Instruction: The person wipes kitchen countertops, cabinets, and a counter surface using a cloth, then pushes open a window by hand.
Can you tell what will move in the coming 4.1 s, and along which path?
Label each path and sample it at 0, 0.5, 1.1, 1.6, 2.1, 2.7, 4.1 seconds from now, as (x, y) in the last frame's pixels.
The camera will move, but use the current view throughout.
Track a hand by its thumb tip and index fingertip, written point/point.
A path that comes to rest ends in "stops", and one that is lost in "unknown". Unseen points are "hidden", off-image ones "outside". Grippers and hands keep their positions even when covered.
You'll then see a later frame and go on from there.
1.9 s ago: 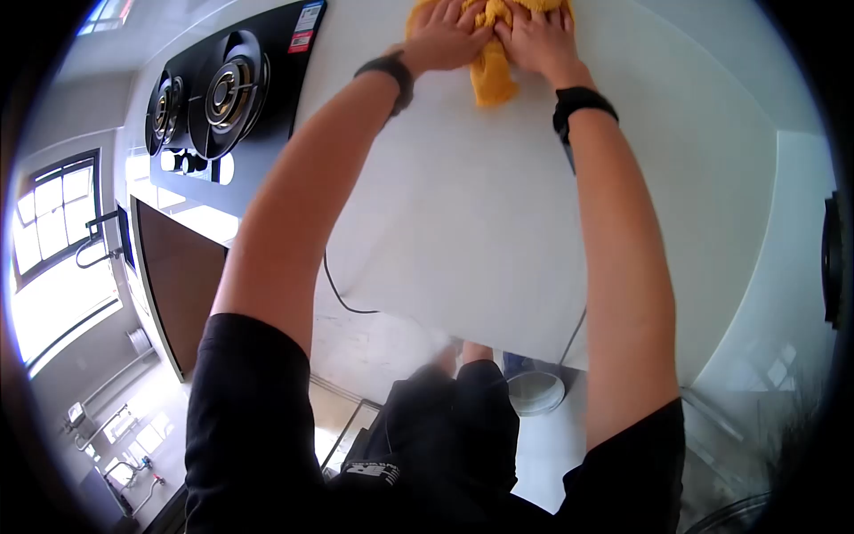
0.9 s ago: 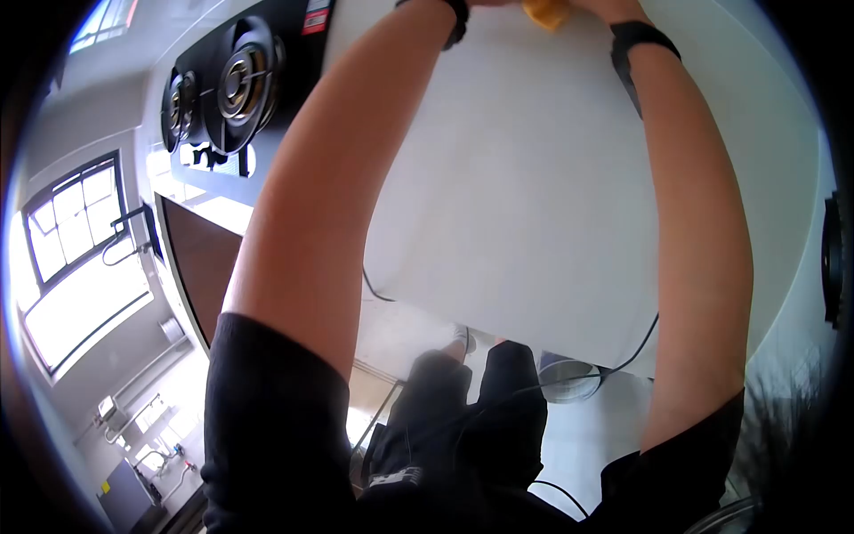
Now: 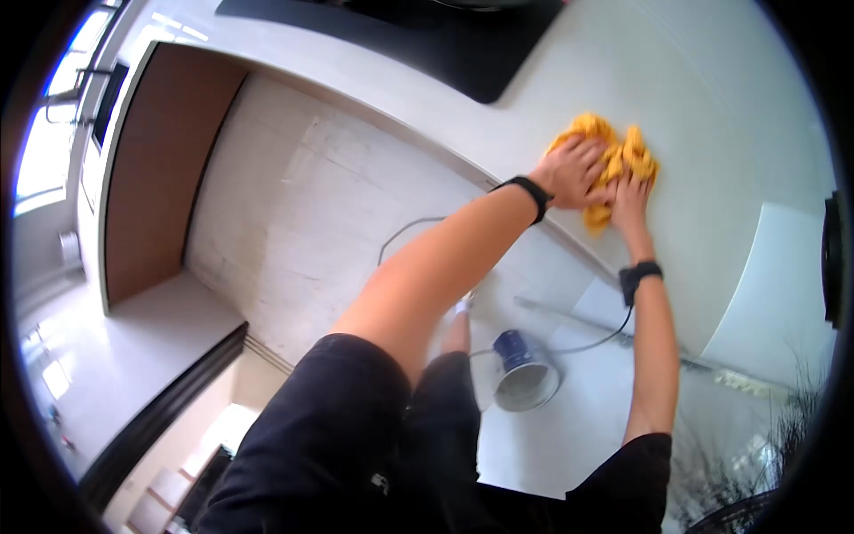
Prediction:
yellow cloth: (608, 160) (504, 128) (324, 48) (275, 28) (234, 17) (152, 59) (142, 65)
left hand: (608, 191)/(604, 156) (498, 164)/(504, 126) (318, 45)/(319, 27) (266, 23)/(266, 12) (227, 15)/(226, 5) (149, 59)/(147, 51) (141, 72)/(144, 60)
right hand: (610, 176)/(624, 153) (509, 163)/(531, 122) (342, 87)/(331, 50) (288, 58)/(281, 26) (242, 43)/(243, 18) (153, 76)/(152, 56) (134, 82)/(137, 64)

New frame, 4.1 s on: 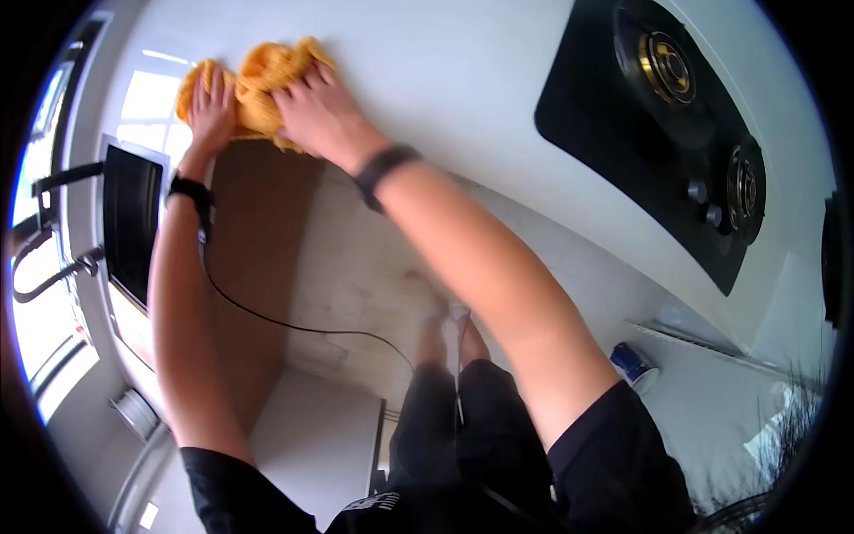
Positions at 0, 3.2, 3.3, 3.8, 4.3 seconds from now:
yellow cloth: (256, 88) hidden (259, 124) (289, 100) (291, 108)

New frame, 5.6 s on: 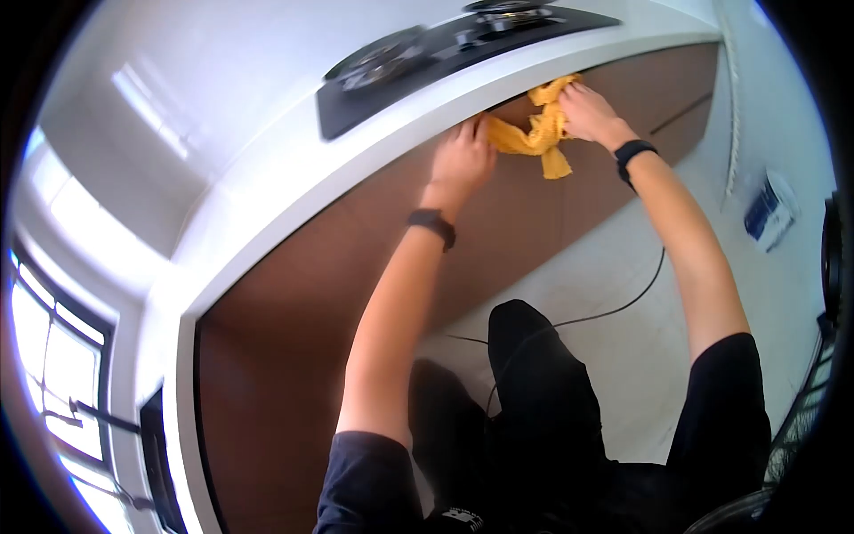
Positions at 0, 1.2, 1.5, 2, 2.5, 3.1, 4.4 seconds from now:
yellow cloth: (536, 128) (241, 309) (244, 320) (302, 321) (269, 284) (322, 299) (366, 214)
left hand: (489, 146)/(481, 116) (247, 316)/(207, 305) (266, 320)/(229, 315) (302, 331)/(280, 317) (249, 289)/(222, 280) (304, 299)/(278, 297) (350, 219)/(327, 202)
right hand: (567, 115)/(562, 102) (252, 300)/(244, 294) (254, 310)/(241, 304) (321, 314)/(308, 318) (265, 265)/(254, 261) (330, 298)/(322, 297) (377, 195)/(364, 201)

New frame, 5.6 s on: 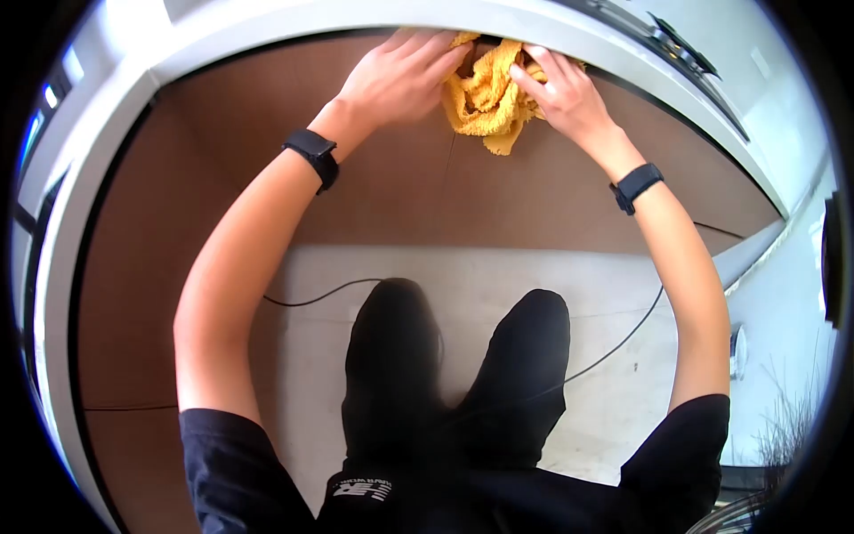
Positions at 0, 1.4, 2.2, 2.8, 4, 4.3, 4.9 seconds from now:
yellow cloth: (490, 91) (469, 13) (440, 22) (438, 47) (425, 62) (444, 38) (491, 19)
brown wooden cabinet door: (334, 180) (295, 37) (257, 79) (228, 121) (184, 143) (219, 123) (277, 70)
brown wooden cabinet door: (547, 187) (547, 187) (547, 187) (547, 187) (640, 84) (632, 75) (641, 70)
left hand: (430, 91)/(458, 54) outside (456, 29)/outside (420, 82)/outside (379, 100)/outside (480, 30)/outside outside
right hand: (526, 95)/(505, 81) outside (527, 5)/outside (517, 3)/outside outside outside (523, 9)/outside

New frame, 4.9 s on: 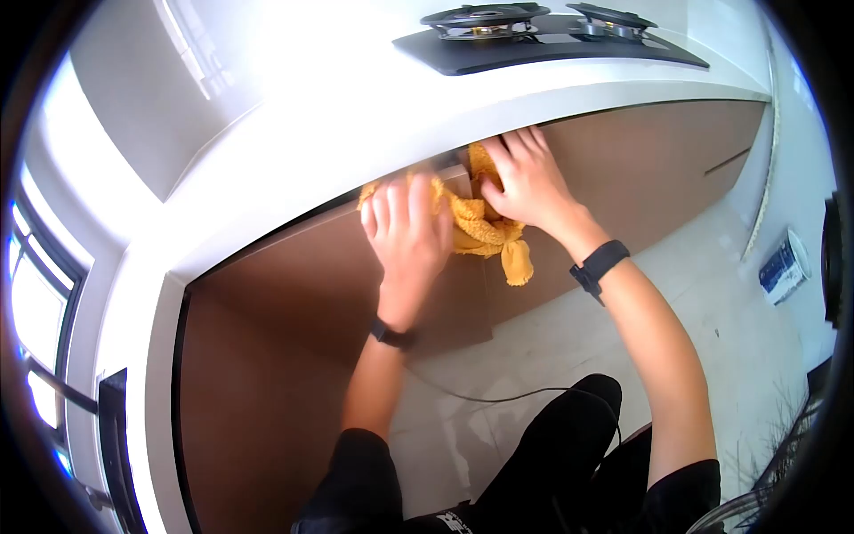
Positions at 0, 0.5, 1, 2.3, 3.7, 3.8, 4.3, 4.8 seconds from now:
yellow cloth: (474, 216) (472, 220) (471, 214) (485, 229) (464, 299) (450, 321) (365, 318) (370, 358)
brown wooden cabinet door: (340, 287) (335, 290) (322, 271) (243, 371) stops
brown wooden cabinet door: (594, 187) (355, 302) stops
left hand: (438, 196)/(423, 170) (448, 190)/(431, 160) (440, 191)/(431, 162) (457, 202)/(456, 167) (444, 317)/(457, 299) (429, 339)/(440, 323) (347, 311)/(333, 286) (362, 366)/(356, 354)
right hand: (488, 176)/(481, 136) (491, 174)/(485, 135) (480, 175)/(480, 137) (469, 187)/(469, 157) (477, 291)/(460, 286) (465, 315)/(446, 313) (383, 291)/(358, 277) (398, 354)/(378, 351)

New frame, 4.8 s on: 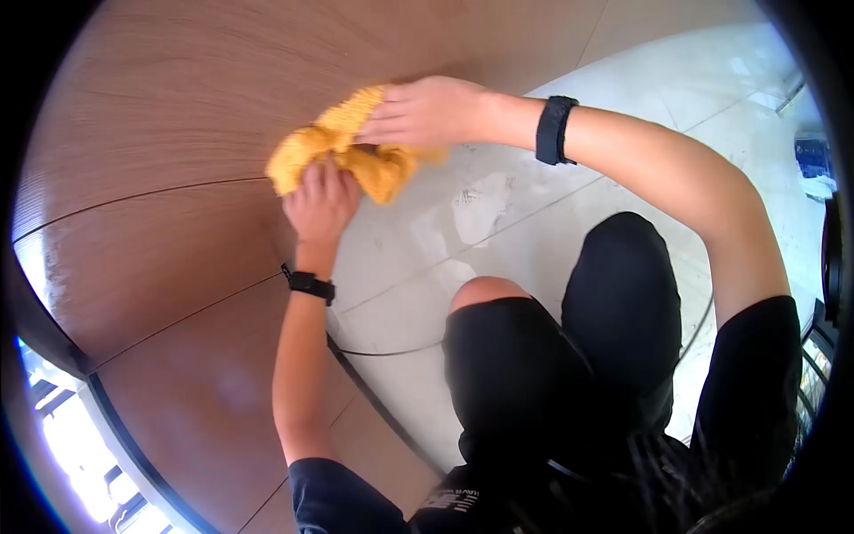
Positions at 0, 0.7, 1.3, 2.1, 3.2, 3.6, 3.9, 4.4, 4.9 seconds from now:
yellow cloth: (347, 150) (503, 75) (445, 125) outside (591, 219) (717, 310) (772, 335) (629, 514) (414, 524)
left hand: (339, 169)/(322, 151) (454, 53)/outside (432, 155)/(446, 114) outside (544, 257)/(584, 223) (698, 333)/(688, 313) (766, 383)/(763, 357) (530, 503)/(540, 489) (304, 488)/(211, 447)
right hand: (395, 129)/(356, 132) (571, 39)/outside (487, 148)/(456, 139) (493, 29)/(444, 20) (611, 246)/(600, 249) (750, 297)/(767, 294) (800, 313)/(816, 294) unknown

